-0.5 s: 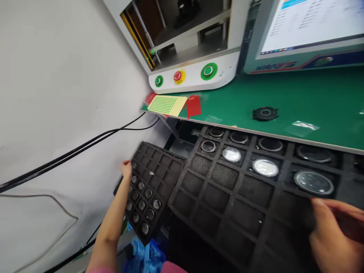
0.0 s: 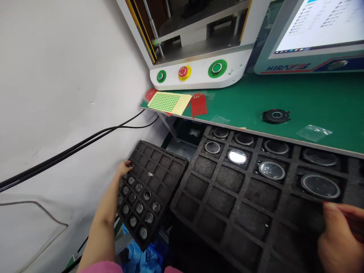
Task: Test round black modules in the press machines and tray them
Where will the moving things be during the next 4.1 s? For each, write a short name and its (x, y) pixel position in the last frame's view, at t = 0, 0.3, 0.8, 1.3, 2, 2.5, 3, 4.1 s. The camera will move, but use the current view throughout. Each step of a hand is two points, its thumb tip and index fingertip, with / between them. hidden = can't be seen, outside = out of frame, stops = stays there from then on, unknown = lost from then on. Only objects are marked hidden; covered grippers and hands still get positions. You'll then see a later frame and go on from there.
round black module: (129, 163) (125, 161) (219, 197) (249, 199) (246, 192) (245, 193) (242, 189) (288, 222)
clear protective film: hidden hidden (226, 202) (261, 206) (252, 197) (252, 196) outside outside
left hand: (132, 158)/(131, 158) (133, 155)/(132, 155) (216, 196)/(219, 188) (253, 200)/(244, 192) (254, 195)/(245, 185) (240, 190)/(247, 187) (240, 181)/(249, 177) (294, 248)/(294, 202)

